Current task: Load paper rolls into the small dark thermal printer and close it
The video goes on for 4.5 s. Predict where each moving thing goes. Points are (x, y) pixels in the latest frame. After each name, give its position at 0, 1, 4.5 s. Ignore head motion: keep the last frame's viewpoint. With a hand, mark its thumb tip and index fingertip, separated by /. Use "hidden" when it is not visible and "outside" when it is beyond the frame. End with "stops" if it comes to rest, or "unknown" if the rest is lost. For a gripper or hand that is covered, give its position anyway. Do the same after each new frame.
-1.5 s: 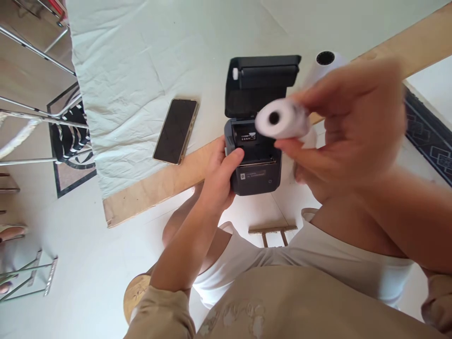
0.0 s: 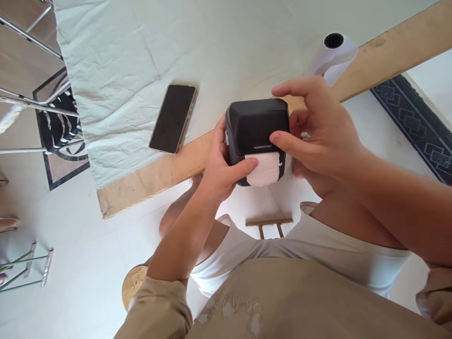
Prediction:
small dark thermal printer: (257, 141) (254, 143) (265, 147)
thin white paper roll with wide black core: (328, 55) (328, 55) (286, 126)
left hand: (264, 155)/(237, 112) (228, 117)/(249, 132) (251, 129)/(257, 127)
right hand: (262, 139)/(262, 103) (257, 149)/(251, 112) (274, 143)/(297, 122)

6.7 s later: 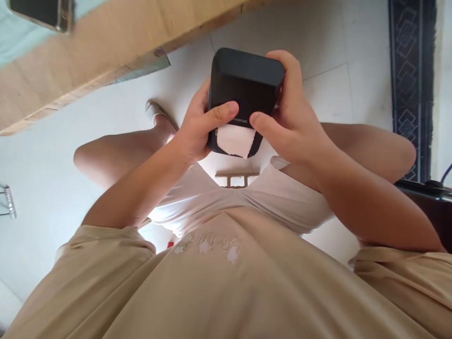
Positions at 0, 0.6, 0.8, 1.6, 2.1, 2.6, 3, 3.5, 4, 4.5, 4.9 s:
small dark thermal printer: (242, 102) (270, 120) (282, 131) (266, 122) (274, 108) (267, 110) (265, 120) (272, 114) (270, 119) (269, 120) (254, 121)
thick white paper roll with narrow core: outside outside outside outside outside outside outside outside outside (411, 35) (300, 99)
thin white paper roll with wide black core: (235, 140) (262, 150) (276, 156) (261, 143) (274, 114) (270, 128) (300, 114) hidden hidden hidden hidden
left hand: (239, 100)/(242, 85) (269, 119)/(267, 106) (263, 107)/(277, 125) (260, 99)/(259, 107) (269, 92)/(264, 99) (265, 103)/(260, 105) (263, 99)/(256, 107) (270, 97)/(263, 105) (268, 99)/(264, 107) (264, 100)/(259, 109) (249, 101)/(244, 112)
right hand: (245, 116)/(256, 69) (275, 133)/(284, 88) (290, 138)/(284, 90) (268, 137)/(259, 87) (312, 82)/(303, 94) (282, 116)/(274, 120) (308, 108)/(299, 89) unknown

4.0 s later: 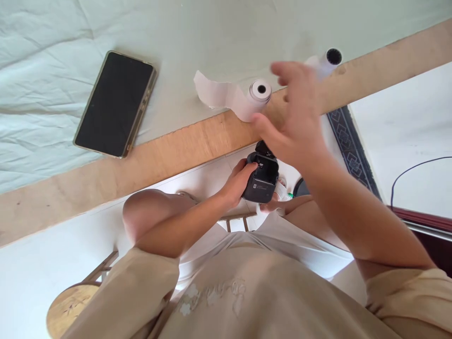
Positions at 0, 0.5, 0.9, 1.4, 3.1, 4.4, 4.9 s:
small dark thermal printer: (261, 175) (260, 176) (249, 177) (252, 170) (268, 178) (261, 173) (263, 169)
thick white paper roll with narrow core: (254, 99) (327, 150) (280, 163) (277, 161) (267, 195) (260, 182) (263, 178)
left hand: (258, 162)/(255, 166) (255, 164)/(252, 168) (244, 165)/(240, 169) (246, 158)/(243, 163) (271, 187)/(262, 165) (250, 153)/(254, 165) (268, 163)/(258, 166)
right hand: (262, 113)/(274, 60) (301, 159)/(304, 142) (277, 169)/(272, 159) (269, 168)/(267, 159) (291, 149)/(279, 143) (271, 174)/(268, 156) (268, 171)/(268, 175)

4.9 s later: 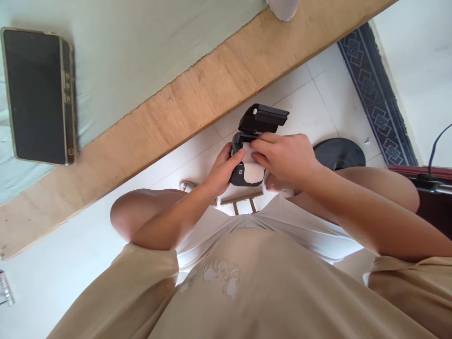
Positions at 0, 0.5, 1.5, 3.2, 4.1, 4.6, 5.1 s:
small dark thermal printer: (247, 151) (247, 159) (250, 160) (243, 154) (246, 160) (245, 162) (251, 158)
thick white paper roll with narrow core: (252, 160) (271, 141) (185, 50) stops
thin white paper roll with wide black core: (283, 8) (283, 8) hidden (258, 161) (263, 156) (250, 153) (251, 164)
left hand: (249, 144)/(244, 147) (245, 141)/(242, 150) (243, 143)/(247, 152) (239, 141)/(242, 149) (245, 141)/(246, 148) (241, 143)/(242, 150) (256, 168)/(245, 148)
right hand: (257, 152)/(259, 155) (272, 141)/(263, 124) unknown

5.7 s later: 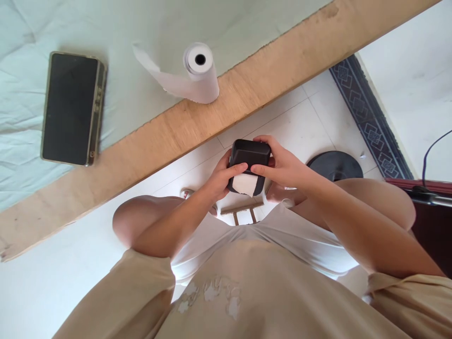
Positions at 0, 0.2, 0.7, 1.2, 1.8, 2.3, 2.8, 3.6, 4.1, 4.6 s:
small dark thermal printer: (249, 166) (250, 163) (250, 164) (255, 162) (254, 165) (257, 170) (256, 172) (255, 171) (250, 165) (248, 161)
thick white paper roll with narrow core: (202, 73) (202, 73) (202, 73) (202, 73) (202, 73) (202, 73) (202, 73) (287, 163) (266, 159) (271, 155)
thin white paper roll with wide black core: (244, 184) (248, 180) (247, 177) (256, 175) (258, 167) (315, 89) (265, 30) stops
left hand: (251, 162)/(246, 153) (240, 142)/(248, 152) (237, 144)/(244, 154) (257, 154)/(249, 158) (250, 151)/(249, 159) (253, 153)/(249, 162) (254, 153)/(250, 163) (251, 152)/(250, 160) (246, 149)/(245, 158) (243, 145)/(243, 155)
right hand: (246, 168)/(249, 143) (250, 164)/(254, 137) (257, 161)/(256, 147) (261, 161)/(261, 170) (263, 166)/(258, 153) (291, 107)/(295, 88) (250, 29)/outside (282, 160)/(276, 143) (259, 163)/(253, 146) (265, 159)/(258, 139)

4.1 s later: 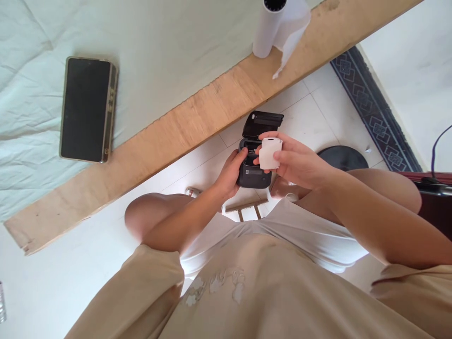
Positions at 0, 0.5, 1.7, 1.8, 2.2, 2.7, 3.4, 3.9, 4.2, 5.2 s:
thick white paper roll with narrow core: (270, 153) (276, 149) (261, 163) (262, 164) (256, 178) (253, 175) (261, 171) (297, 134) (248, 74) (199, 68)
thin white paper roll with wide black core: (268, 25) (268, 25) (268, 25) (268, 25) (268, 25) (268, 25) (268, 25) (268, 25) (268, 25) (266, 117)
left hand: (250, 144)/(249, 154) (248, 140)/(247, 151) (263, 167)/(252, 149) (263, 169)/(252, 149) (260, 155)/(252, 150) (243, 139)/(248, 148) (259, 147)/(253, 154) (250, 141)/(248, 153) (256, 142)/(253, 154) (257, 143)/(255, 154)
right hand: (264, 157)/(257, 141) (270, 152)/(262, 134) (289, 128)/(291, 109) (292, 125)/(290, 111) (256, 162)/(256, 140) (262, 168)/(255, 139) (264, 160)/(261, 161) (295, 136)/(287, 126) (244, 100)/(224, 61) unknown

